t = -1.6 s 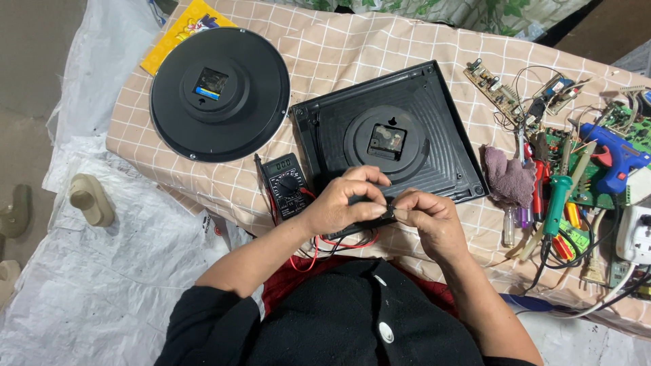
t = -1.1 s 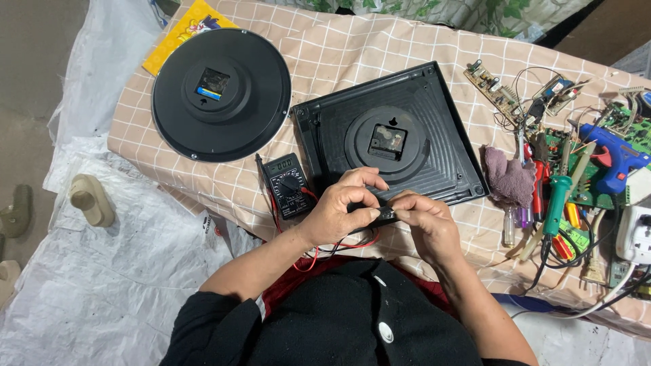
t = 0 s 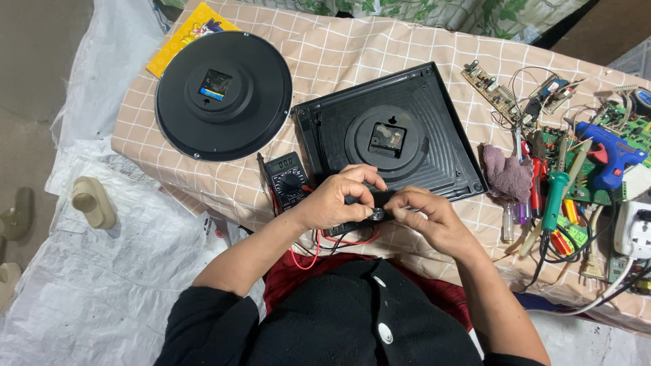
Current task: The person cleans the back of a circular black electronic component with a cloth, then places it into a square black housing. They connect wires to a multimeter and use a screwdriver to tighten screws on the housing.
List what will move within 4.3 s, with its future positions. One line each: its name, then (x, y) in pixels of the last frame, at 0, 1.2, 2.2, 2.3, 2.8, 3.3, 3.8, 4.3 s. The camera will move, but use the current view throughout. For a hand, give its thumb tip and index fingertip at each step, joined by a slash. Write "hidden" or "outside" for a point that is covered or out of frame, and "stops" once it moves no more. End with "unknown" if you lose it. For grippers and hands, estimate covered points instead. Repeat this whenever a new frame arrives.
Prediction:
tiny clear plastic bag: (377, 213) (382, 214) (370, 208) (374, 210) (373, 222) (370, 230) (371, 219) (372, 208)
left hand: (370, 215)/(371, 214) (378, 212)/(373, 216) (367, 208)/(361, 209) (370, 210)/(365, 210) (369, 222)/(364, 220) (364, 229)/(360, 229) (356, 196)/(364, 199) (368, 207)/(365, 207)
right hand: (394, 212)/(392, 218) (394, 214)/(391, 218) (398, 216)/(397, 220) (394, 214)/(392, 218) (380, 224)/(381, 228) (378, 231)/(380, 237) (381, 216)/(379, 216) (377, 215)/(376, 216)

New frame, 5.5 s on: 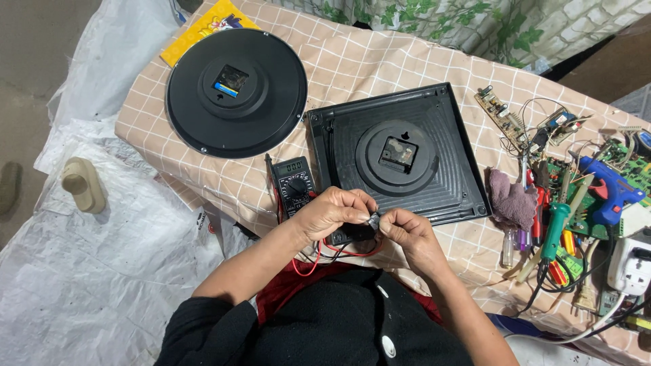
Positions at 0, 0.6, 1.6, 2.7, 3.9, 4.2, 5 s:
left hand: (367, 219)/(368, 220) (370, 223)/(368, 221) (354, 132)/(356, 127) (359, 136)/(359, 137) (359, 147)/(358, 144) (358, 149)/(358, 146) (347, 163)/(361, 150)
right hand: (381, 223)/(381, 230) (378, 226)/(379, 234) (406, 220)/(408, 219) stops

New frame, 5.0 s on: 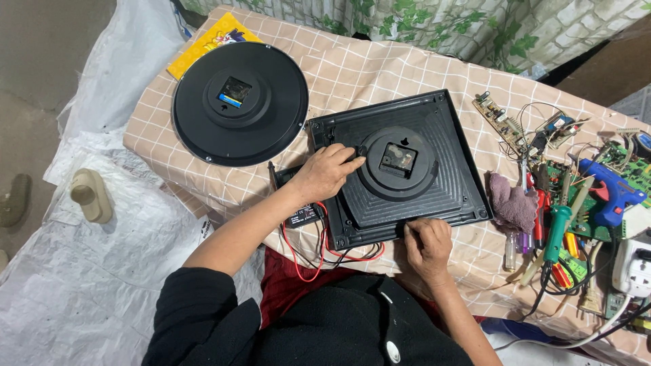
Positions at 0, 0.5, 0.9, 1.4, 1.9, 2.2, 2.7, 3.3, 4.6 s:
left hand: (349, 171)/(363, 158) (351, 163)/(361, 146) (355, 158)/(364, 140) (355, 162)/(365, 146) (351, 161)/(367, 143) (354, 167)/(367, 146) (357, 161)/(368, 141) (358, 158)/(367, 143) (290, 142)/(284, 129)
right hand: (406, 226)/(409, 224) (405, 226)/(408, 224) (405, 227)/(408, 224) (405, 226)/(408, 224) (405, 227)/(408, 224) (406, 227)/(408, 225) (406, 227)/(409, 225) (406, 223)/(414, 208) (482, 210)/(488, 197)

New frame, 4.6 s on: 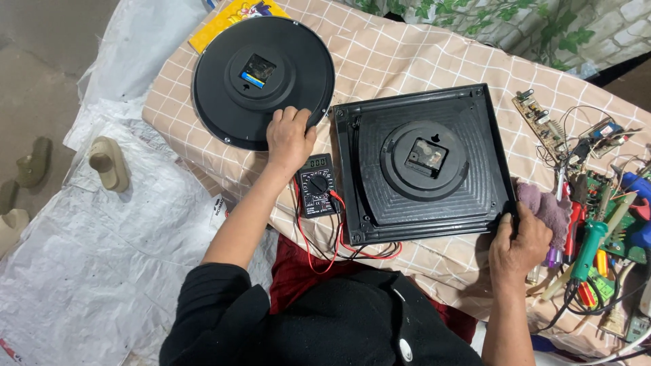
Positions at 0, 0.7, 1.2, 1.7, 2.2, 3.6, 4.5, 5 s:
left hand: (313, 129)/(308, 114) (309, 131)/(309, 111) (300, 132)/(306, 112) (317, 123)/(321, 114) (332, 111)/(329, 114) (339, 121)/(332, 125) (333, 119)/(331, 114) (421, 195)/(424, 181)
right hand: (511, 217)/(519, 204) (526, 229)/(527, 214) (524, 232)/(519, 221) (525, 233)/(519, 222) (524, 233)/(519, 223) (515, 217)/(519, 212) (517, 221)/(520, 216) (501, 223)/(503, 221)

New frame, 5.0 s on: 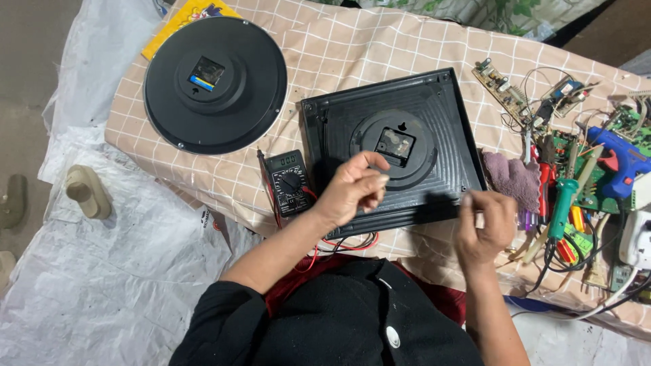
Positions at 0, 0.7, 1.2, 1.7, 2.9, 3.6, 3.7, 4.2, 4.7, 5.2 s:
small metal screw: (387, 178) (422, 209) (468, 184) (465, 183) (461, 183) (459, 185) stops
left hand: (384, 178)/(387, 164) (422, 206)/(424, 199) (429, 245)/(437, 224) (429, 249)/(435, 225) (428, 250)/(432, 226) (426, 251)/(432, 228) (426, 252)/(432, 229) (424, 250)/(429, 227) (411, 224)/(431, 201) (409, 213)/(414, 211)
right hand: (467, 195)/(469, 193) (422, 217)/(421, 214) (469, 188)/(472, 185) (466, 187)/(470, 186) (464, 187)/(466, 185) (461, 187)/(466, 183) (463, 186)/(468, 184) (492, 186)/(492, 176) (503, 246)/(514, 242) (506, 245)/(516, 231)

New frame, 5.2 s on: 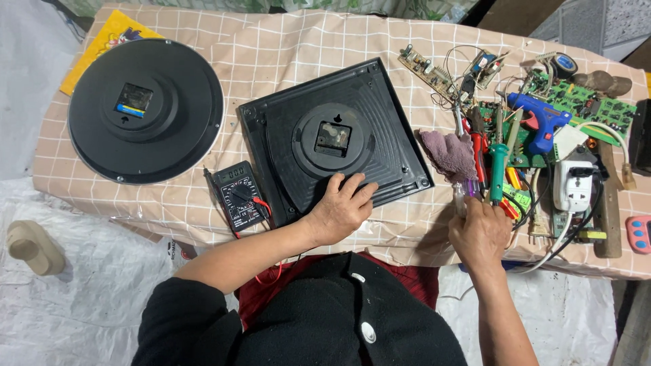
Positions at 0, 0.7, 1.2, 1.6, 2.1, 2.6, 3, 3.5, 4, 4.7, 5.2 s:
clear-handled screwdriver: (459, 197) (494, 187) (429, 166) (427, 164) (422, 161) (422, 157) (420, 163) (416, 165) (417, 167) (425, 167) (418, 167)
left hand: (364, 205)/(368, 202) (359, 215)/(365, 205) (355, 217)/(363, 208) (358, 220)/(365, 207) (417, 174)/(419, 156) (421, 168)/(421, 164) (412, 170)/(417, 150) (403, 171)/(412, 161) (407, 178)/(402, 174) (403, 181)/(397, 173) (401, 186)/(401, 173)
right hand: (461, 217)/(466, 203) (516, 187)/(519, 192) (434, 156)/(445, 158) (428, 154)/(440, 154) (425, 150)/(439, 152) (412, 157)/(431, 146) (430, 156)/(433, 152) (412, 154)/(437, 155) (410, 158)/(443, 160) (435, 166)/(435, 159) (416, 162)/(433, 157)

